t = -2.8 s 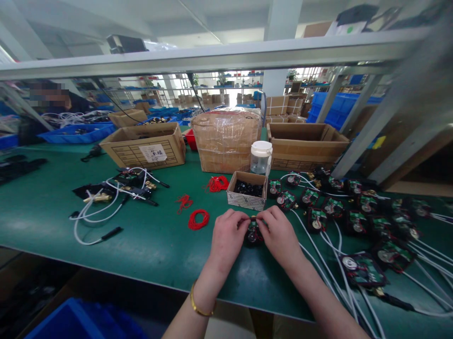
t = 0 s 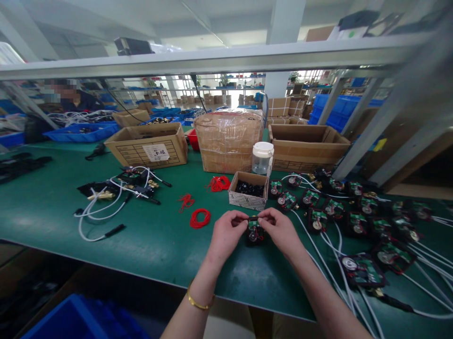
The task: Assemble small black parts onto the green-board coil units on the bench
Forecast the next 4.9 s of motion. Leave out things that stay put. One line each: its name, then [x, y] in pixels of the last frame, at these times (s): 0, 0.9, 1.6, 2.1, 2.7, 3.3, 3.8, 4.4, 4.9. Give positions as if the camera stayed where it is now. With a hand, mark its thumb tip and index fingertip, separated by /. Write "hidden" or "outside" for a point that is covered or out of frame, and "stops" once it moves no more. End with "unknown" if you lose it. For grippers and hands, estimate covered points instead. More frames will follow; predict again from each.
left hand: [245, 222]/[248, 220] [245, 223]/[248, 220] [243, 224]/[249, 220] [245, 222]/[248, 220] [244, 220]/[248, 220] [243, 222]/[246, 219] [243, 231]/[248, 218] [242, 238]/[247, 219] [246, 242]/[250, 219]
right hand: [258, 219]/[258, 219] [262, 221]/[259, 219] [263, 219]/[259, 219] [259, 218]/[259, 221] [258, 217]/[259, 221] [261, 220]/[257, 219] [264, 228]/[258, 218] [263, 239]/[258, 217] [263, 240]/[257, 217]

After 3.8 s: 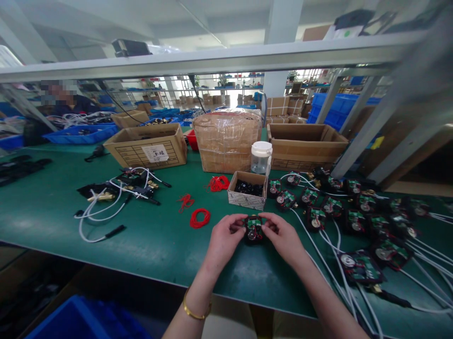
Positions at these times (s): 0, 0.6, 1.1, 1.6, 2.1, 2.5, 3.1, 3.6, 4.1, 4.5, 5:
left hand: [242, 230]/[247, 217] [242, 237]/[247, 218] [246, 241]/[249, 218] [249, 243]/[249, 219] [244, 240]/[248, 218] [242, 236]/[248, 217] [243, 230]/[249, 218] [242, 235]/[248, 218] [243, 240]/[248, 218] [246, 242]/[247, 219] [249, 244]/[247, 218]
right hand: [264, 227]/[258, 217] [263, 237]/[257, 216] [262, 239]/[257, 216] stops

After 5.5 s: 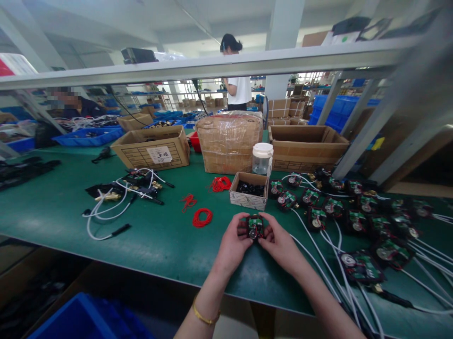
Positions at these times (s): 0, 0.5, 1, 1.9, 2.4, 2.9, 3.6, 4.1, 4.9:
left hand: [252, 243]/[249, 218] [246, 240]/[249, 216] [249, 218]/[250, 217] [247, 239]/[249, 216] [253, 241]/[250, 218] [247, 244]/[249, 217] [249, 251]/[249, 216] [252, 244]/[249, 216] [251, 240]/[249, 217]
right hand: [262, 241]/[257, 215] [266, 238]/[259, 215] [258, 217]/[257, 218] [263, 238]/[255, 217] [265, 242]/[254, 217] [272, 224]/[259, 208] [244, 184]/[247, 182] [271, 225]/[269, 224] [262, 231]/[258, 235]

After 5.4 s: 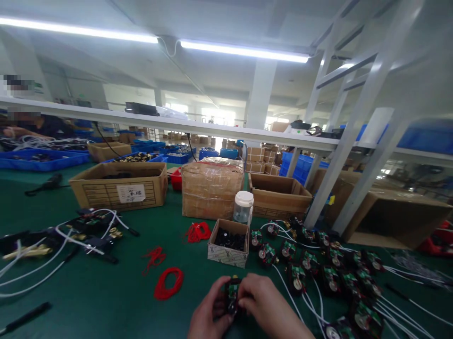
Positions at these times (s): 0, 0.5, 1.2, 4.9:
right hand: [247, 307]/[241, 308] [248, 302]/[244, 299] [276, 321]/[266, 310] unknown

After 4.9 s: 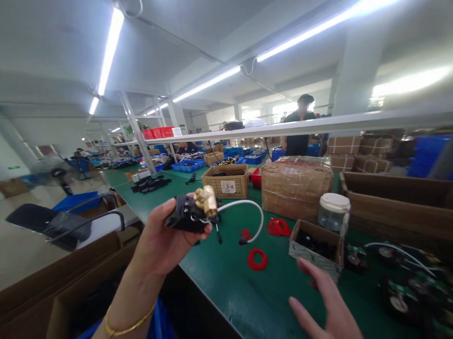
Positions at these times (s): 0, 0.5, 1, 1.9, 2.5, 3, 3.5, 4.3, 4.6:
black coil unit with green board and white cable: [191, 211] [294, 275] [340, 306] [336, 320] [333, 315] [313, 288] [328, 303] [335, 307] [334, 305]
left hand: [181, 201]/[199, 197] [305, 292]/[285, 247] [349, 334]/[338, 278] outside/[328, 334] [338, 332]/[341, 295] [319, 304]/[317, 271] [331, 323]/[335, 285] [335, 325]/[333, 279] [333, 323]/[334, 280]

